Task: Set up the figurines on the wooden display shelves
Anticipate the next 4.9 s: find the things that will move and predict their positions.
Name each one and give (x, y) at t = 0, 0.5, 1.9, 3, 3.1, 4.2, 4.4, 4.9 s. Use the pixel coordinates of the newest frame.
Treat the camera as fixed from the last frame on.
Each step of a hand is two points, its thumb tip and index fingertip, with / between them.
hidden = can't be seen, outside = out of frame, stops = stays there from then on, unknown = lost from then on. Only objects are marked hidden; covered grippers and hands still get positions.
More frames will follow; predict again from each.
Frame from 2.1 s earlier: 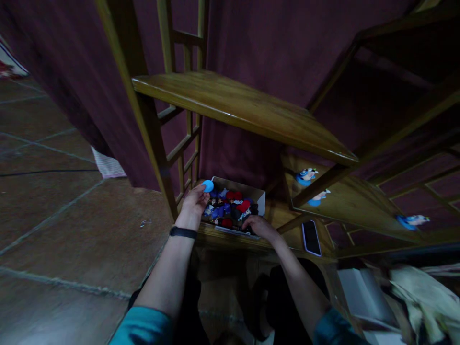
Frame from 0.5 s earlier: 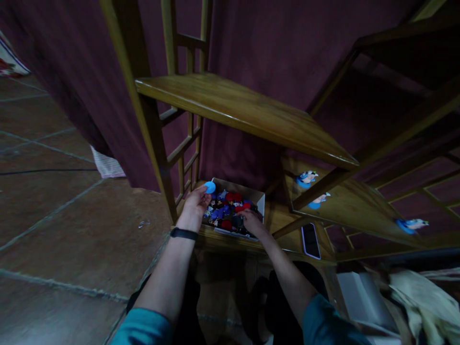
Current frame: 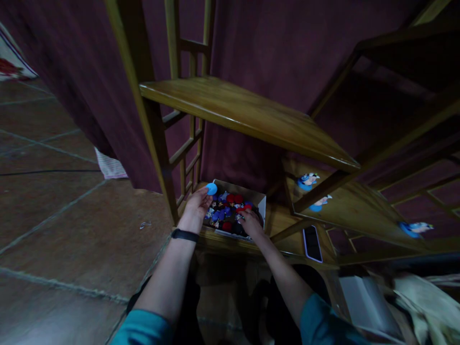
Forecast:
round blue figurine base: (211, 189) (219, 191) (229, 197) (233, 203) (233, 203) (232, 240) (234, 241) (250, 248)
small white and purple figurine: (240, 218) (241, 212) (237, 196) (239, 198) (239, 198) (233, 231) (234, 233) (249, 239)
left hand: (209, 191)/(207, 187) (216, 194)/(213, 189) (228, 197)/(224, 194) (230, 201)/(227, 199) (231, 201)/(228, 199) (229, 235)/(227, 233) (234, 238)/(231, 236) (248, 244)/(244, 240)
right hand: (241, 219)/(237, 214) (240, 216)/(239, 209) (234, 197)/(238, 193) (237, 201)/(238, 196) (238, 202)/(238, 197) (235, 234)/(234, 232) (236, 236)/(237, 235) (252, 242)/(253, 239)

